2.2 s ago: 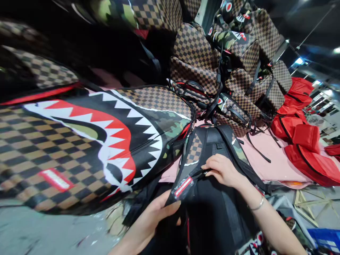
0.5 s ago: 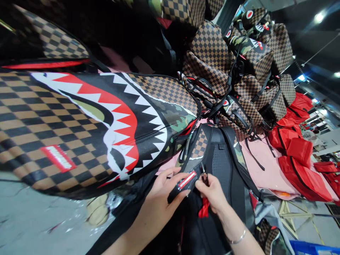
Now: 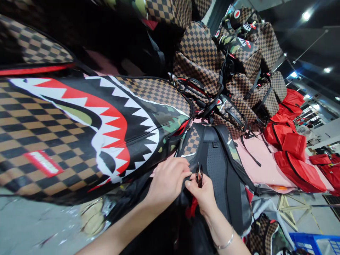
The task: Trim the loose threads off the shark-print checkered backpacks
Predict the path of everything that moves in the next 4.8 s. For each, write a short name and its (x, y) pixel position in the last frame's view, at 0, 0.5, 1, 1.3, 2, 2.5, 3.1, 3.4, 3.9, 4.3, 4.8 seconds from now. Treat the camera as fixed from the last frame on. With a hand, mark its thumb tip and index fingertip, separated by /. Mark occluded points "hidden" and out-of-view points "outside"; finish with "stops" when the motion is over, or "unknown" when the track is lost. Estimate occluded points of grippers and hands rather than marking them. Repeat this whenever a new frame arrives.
checkered camo backpack with black padded back: (215, 177) (215, 178) (212, 181) (212, 176) (212, 179) (212, 180) (213, 182) (212, 183) (211, 182) (214, 178) (217, 177)
black thread snips with red ribbon: (199, 177) (200, 177) (202, 174) (200, 178) (202, 175) (199, 169) (196, 169) (192, 173) (200, 174) (203, 188) (203, 188)
left hand: (186, 168)/(187, 173) (137, 220)/(142, 200) (181, 190)/(182, 177) (182, 190)/(183, 176) (183, 193)/(185, 177) (183, 193)/(188, 180) (183, 193)/(188, 179) (184, 194)/(189, 180) (187, 190)/(191, 177) (195, 193)/(198, 179) (202, 195)/(202, 184)
right hand: (185, 183)/(189, 181) (188, 183)/(192, 183) (205, 177)/(204, 177) (202, 182)/(201, 180) (206, 178)/(205, 177) (202, 169)/(203, 168) (198, 170)/(199, 167) (191, 177)/(194, 175) (204, 176)/(204, 173) (211, 194)/(208, 191) (210, 194)/(208, 187)

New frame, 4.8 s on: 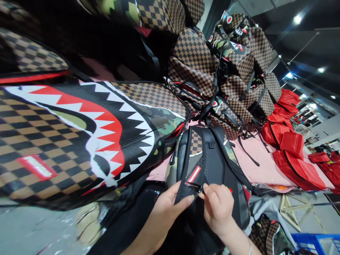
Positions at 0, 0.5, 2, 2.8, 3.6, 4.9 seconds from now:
checkered camo backpack with black padded back: (211, 177) (212, 177) (220, 182) (218, 187) (221, 186) (205, 193)
black thread snips with red ribbon: (198, 188) (200, 189) (204, 168) (193, 196) (200, 193) hidden
left hand: (196, 194)/(197, 184) (199, 194)/(198, 182) (168, 201)/(165, 189) (165, 204)/(171, 194) (188, 177)/(178, 179) (191, 131)/(186, 119)
right hand: (204, 194)/(202, 187) (207, 196)/(205, 190) (195, 169)/(197, 176) (186, 194)/(183, 198) (188, 193)/(187, 196) unknown

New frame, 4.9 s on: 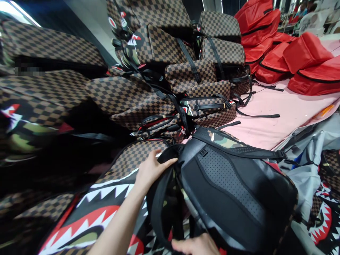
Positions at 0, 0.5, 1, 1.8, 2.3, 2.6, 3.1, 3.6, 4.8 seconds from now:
checkered camo backpack with black padded back: (234, 191) (226, 180) (219, 171) (212, 165) (207, 164) (205, 164) stops
black thread snips with red ribbon: hidden hidden hidden (189, 138) (183, 138) (181, 138) (181, 138) (182, 138) (180, 135)
left hand: (172, 159)/(161, 153) (171, 149)/(177, 145) (179, 145)/(180, 147) (178, 144)/(180, 147) (176, 139)/(177, 142) (174, 140)/(176, 143) (174, 140)/(176, 142) (172, 139)/(174, 142) (166, 136)/(168, 139)

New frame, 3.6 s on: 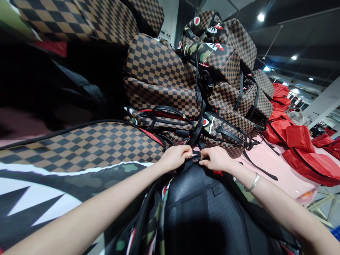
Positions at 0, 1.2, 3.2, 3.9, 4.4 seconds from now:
checkered camo backpack with black padded back: (217, 214) (221, 215) outside (259, 250) (258, 250)
black thread snips with red ribbon: (202, 159) (201, 154) hidden outside outside
left hand: (189, 153)/(188, 158) (188, 147)/(185, 151) unknown

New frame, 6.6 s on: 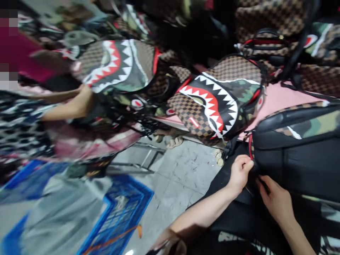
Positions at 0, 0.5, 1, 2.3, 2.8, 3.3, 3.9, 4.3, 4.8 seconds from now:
checkered camo backpack with black padded back: (300, 152) (336, 146) (327, 144) (331, 149) (268, 151) (278, 150) (325, 153) (321, 154) (317, 156)
black thread snips with red ribbon: (261, 183) (287, 189) (279, 195) (276, 181) (255, 175) (264, 183) (279, 195) (248, 192) (247, 192)
left hand: (252, 161)/(252, 167) (229, 165)/(226, 155) (260, 183)/(251, 183) (254, 170)/(255, 165) (252, 180)/(252, 171) (251, 183)/(251, 175) (259, 169)/(254, 170) (256, 170)/(255, 168) (251, 164)/(250, 163)
right hand: (259, 182)/(258, 179) (286, 191)/(285, 187) (280, 199)/(278, 195) (271, 179)/(266, 175) (260, 176)/(251, 172) unknown

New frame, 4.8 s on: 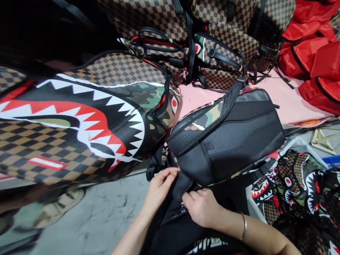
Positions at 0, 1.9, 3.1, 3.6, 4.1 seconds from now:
checkered camo backpack with black padded back: (227, 138) (228, 142) (222, 149) (224, 150) (221, 150)
black thread snips with red ribbon: (184, 205) (184, 213) (241, 117) (232, 105) (232, 104)
left hand: (178, 174)/(180, 172) (144, 137)/(147, 140) (151, 153)/(149, 152) unknown
right hand: (185, 202)/(186, 204) (190, 215)/(188, 213) (232, 112)/(226, 109) (221, 102)/(224, 114) (219, 102)/(223, 114)

